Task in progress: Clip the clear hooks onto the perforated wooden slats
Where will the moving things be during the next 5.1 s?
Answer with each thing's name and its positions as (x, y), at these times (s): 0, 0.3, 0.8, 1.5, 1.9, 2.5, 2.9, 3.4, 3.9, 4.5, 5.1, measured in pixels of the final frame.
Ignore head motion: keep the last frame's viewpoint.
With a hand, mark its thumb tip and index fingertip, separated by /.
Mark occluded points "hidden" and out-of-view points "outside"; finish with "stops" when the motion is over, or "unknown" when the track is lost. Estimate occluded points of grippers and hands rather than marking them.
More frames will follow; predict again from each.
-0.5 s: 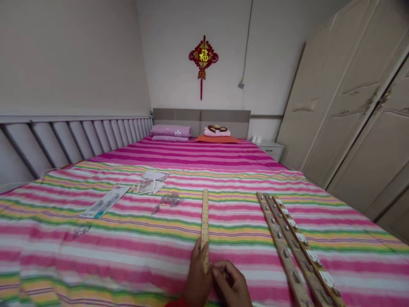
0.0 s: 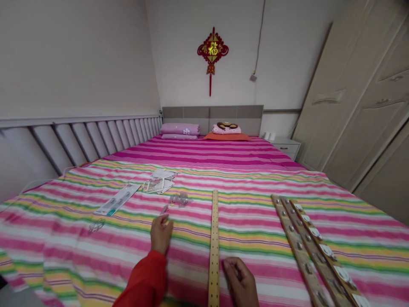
clear plastic hook: (164, 210) (163, 210) (174, 225) (214, 273) (217, 277) (215, 297) (214, 295) (213, 292) (213, 291) (216, 295) (217, 295)
left hand: (172, 220)/(169, 216) (164, 212)/(163, 212) (173, 230)/(172, 228) (212, 274)/(213, 275) (206, 276)/(207, 275) (212, 283)/(213, 297) (215, 289)/(213, 292) (215, 290)/(213, 291) (216, 292)/(212, 294) (217, 294)/(217, 293) (217, 273)/(210, 298)
right hand: (225, 263)/(224, 266) (225, 263)/(223, 267) (225, 263)/(225, 267) (223, 266)/(223, 274) (223, 268)/(225, 279) (218, 278)/(224, 289) (218, 278)/(223, 289) (215, 273)/(225, 284) (210, 271)/(223, 285) (217, 272)/(224, 291) (220, 304)/outside

